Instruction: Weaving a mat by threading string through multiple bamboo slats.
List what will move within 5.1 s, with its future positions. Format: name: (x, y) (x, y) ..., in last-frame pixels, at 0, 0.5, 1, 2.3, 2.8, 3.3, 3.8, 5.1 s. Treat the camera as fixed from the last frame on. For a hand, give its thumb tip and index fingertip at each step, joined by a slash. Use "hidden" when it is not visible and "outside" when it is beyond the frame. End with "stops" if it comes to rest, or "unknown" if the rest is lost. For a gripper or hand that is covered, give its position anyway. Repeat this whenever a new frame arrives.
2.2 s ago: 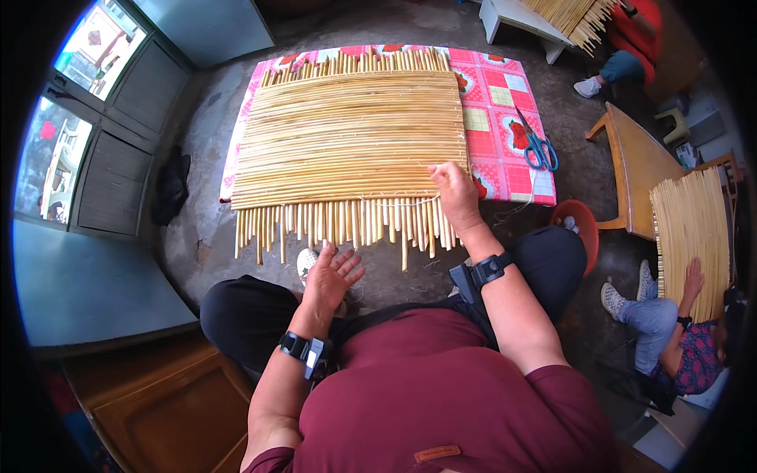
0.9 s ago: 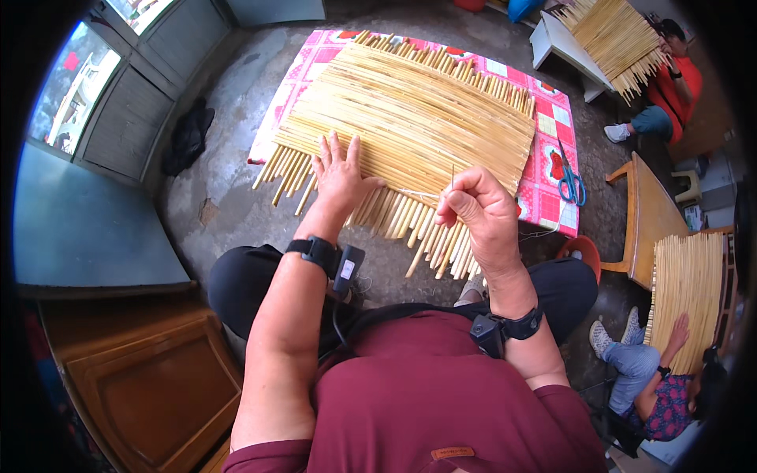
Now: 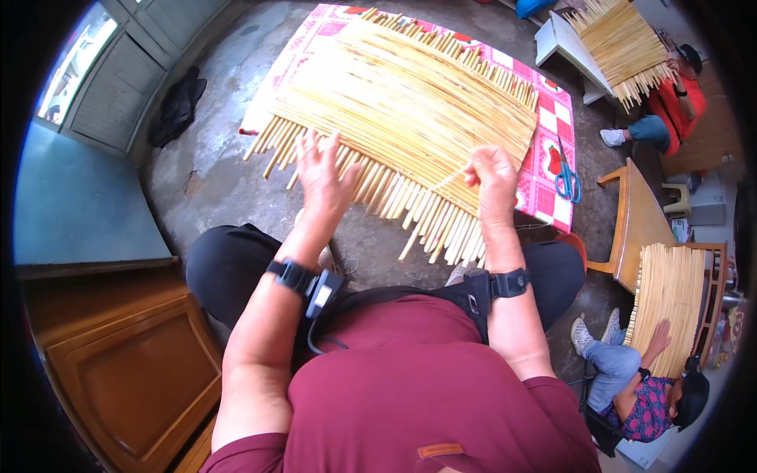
needle with white string: (455, 175) (453, 188) (452, 189) (413, 156) (420, 154) (416, 152) (414, 151) (412, 177)
left hand: (352, 163)/(332, 131) (363, 199)/(373, 199) (389, 199)/(392, 192) (391, 202)/(392, 194) (382, 195)/(386, 188) (383, 196)/(385, 186) (383, 197)/(386, 188) (388, 199)/(392, 192)
right hand: (472, 148)/(471, 152) (461, 165)/(459, 170) (457, 165)/(457, 169) (413, 146)/(410, 154) (422, 142)/(421, 148) (416, 148)/(418, 152) (416, 146)/(413, 149) (422, 166)/(421, 170)

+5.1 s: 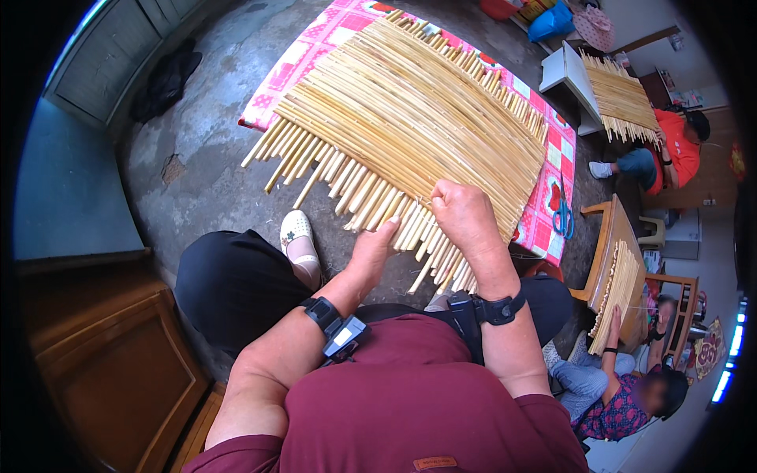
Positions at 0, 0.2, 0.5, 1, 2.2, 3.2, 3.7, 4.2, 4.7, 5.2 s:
bamboo slat mat: (407, 130) (407, 130) (406, 130) (405, 129) (401, 130) (399, 129) (414, 145) (444, 144) (514, 168) outside
needle with white string: (429, 201) (429, 201) (429, 199) (428, 200) (417, 206) (435, 201) (445, 199) (445, 199) (445, 199) hidden
left hand: (395, 217)/(397, 208) (395, 216)/(398, 209) (396, 217)/(399, 209) (395, 218)/(397, 208) (400, 223)/(399, 209) (402, 227)/(403, 216) (398, 225)/(404, 209) (371, 278)/(367, 249) (415, 256)/(439, 209) (259, 148)/(287, 106)
right hand: (442, 192)/(439, 196) (443, 192)/(440, 194) (442, 191)/(440, 193) (442, 192)/(439, 194) (428, 187)/(427, 186) (424, 198)/(422, 192) (529, 240)/(547, 223) (526, 246)/(527, 227) (611, 288)/(597, 241) (547, 282)/(522, 262)

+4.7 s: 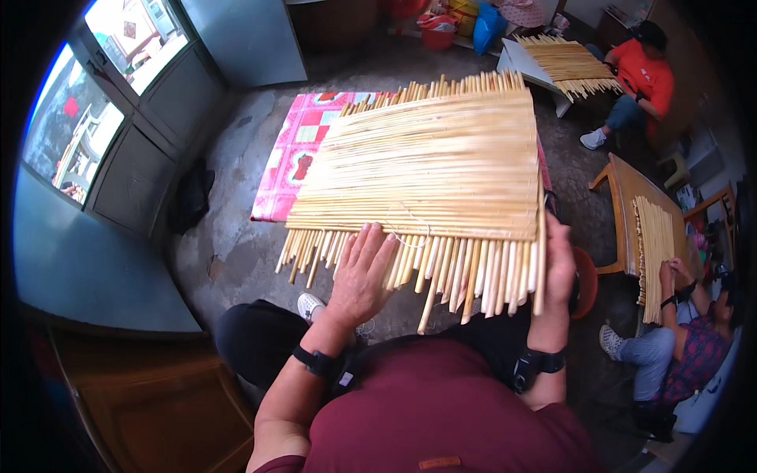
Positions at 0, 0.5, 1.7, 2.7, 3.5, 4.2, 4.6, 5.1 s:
bamboo slat mat: (420, 175) (253, 108) (369, 192) (367, 184) stops
needle with white string: (412, 225) hidden hidden (375, 250) (371, 240) (367, 229) (370, 223) (405, 213)
left hand: (393, 273)/(389, 230) (248, 216)/(262, 193) (353, 270)/(366, 266) (368, 271)/(374, 256) (368, 269)/(373, 251) (370, 266)/(374, 248) (367, 262)/(373, 244) (380, 227)/(376, 225)
right hand: (569, 227)/(542, 195) (475, 245)/(453, 239) (434, 267)/(434, 259) (381, 243)/(383, 240) (400, 192)/(401, 190) (366, 218)/(374, 220) (396, 180)/(395, 183) (433, 192)/(434, 190)

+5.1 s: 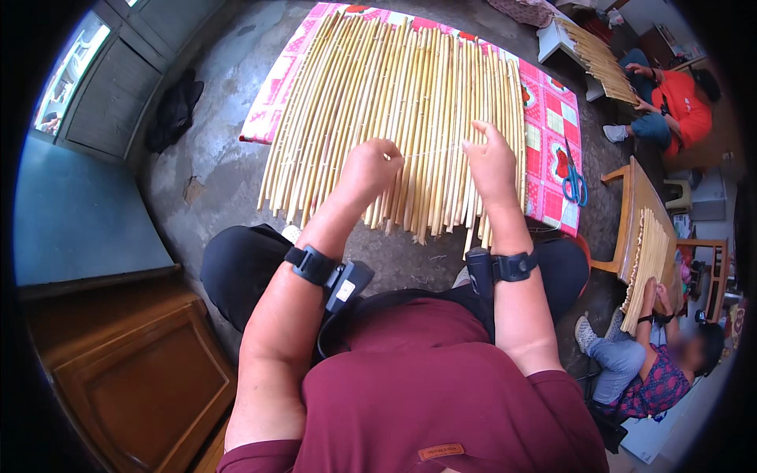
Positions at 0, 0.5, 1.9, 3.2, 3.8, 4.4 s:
needle with white string: (435, 151) (387, 150) (371, 114) (376, 107) (381, 104) (414, 141)
left hand: (401, 161)/(396, 158) (378, 147)/(369, 123) (377, 134)/(360, 104) (372, 148)/(361, 106) (379, 155)/(361, 112) (379, 169)/(368, 134)
right hand: (473, 136)/(474, 133) (394, 156)/(389, 165) (370, 110)/(373, 115) (379, 98)/(375, 107) (384, 96)/(378, 104) (450, 119)/(441, 120)

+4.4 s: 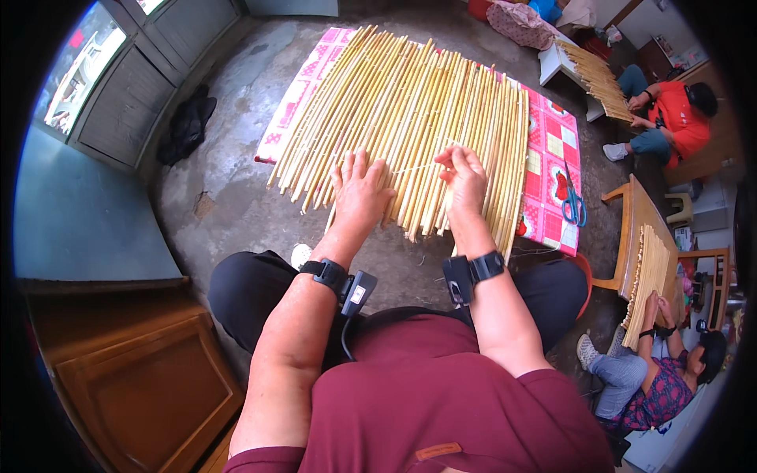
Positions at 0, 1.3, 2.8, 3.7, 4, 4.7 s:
bamboo slat mat: (405, 130) (412, 133) (391, 149) (384, 142) (317, 103) (404, 149)
needle with white string: (423, 166) (442, 197) (406, 194) (401, 185) (368, 161) hidden
left hand: (391, 192)/(381, 158) (392, 202)/(392, 194) (397, 219)/(398, 208) (390, 211)/(387, 195) (330, 186)/(334, 174) (412, 236)/(416, 215)
right hand: (457, 146)/(449, 146) (489, 204)/(488, 205) (423, 187)/(424, 189) (417, 176)/(417, 178) (386, 156)/(383, 152) (438, 232)/(438, 216)

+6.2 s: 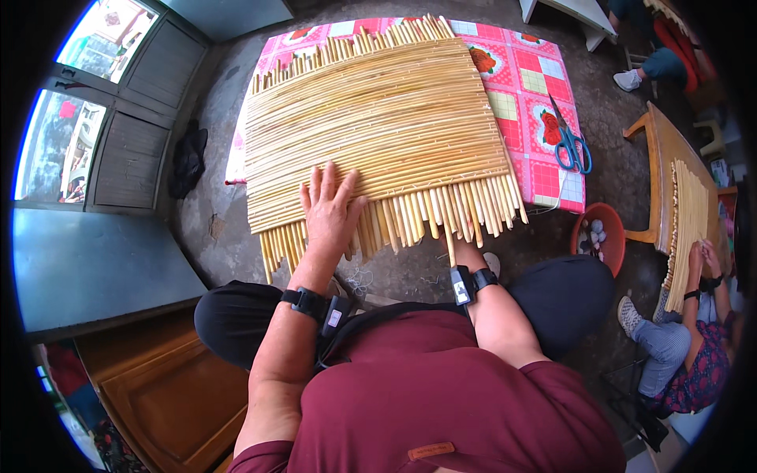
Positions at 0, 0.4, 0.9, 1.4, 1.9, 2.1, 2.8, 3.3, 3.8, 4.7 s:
bamboo slat mat: (373, 132) (368, 132) (368, 132) (374, 132) (363, 116) (354, 88) (178, 99) (336, 149) (326, 155) (321, 159)
needle with white string: hidden hidden hidden hidden (425, 216) (422, 214) (289, 223) (325, 221) (314, 208) (310, 207)
left hand: (361, 196)/(344, 166) (387, 247)/(374, 201) (369, 233)/(370, 200) (381, 217)/(378, 186) (381, 203)/(369, 167) (369, 187)/(349, 142) (193, 221)/(198, 199) (292, 216)/(307, 203) (297, 218)/(313, 205) (299, 216)/(315, 203)
right hand: (445, 224)/(441, 214) (444, 240)/(438, 213) (443, 216)/(438, 214) (436, 208)/(435, 219) (438, 206)/(440, 209) (451, 204)/(452, 206) (351, 217)/(358, 223) (333, 199)/(342, 196) (319, 193)/(322, 193) (303, 181)/(308, 181)

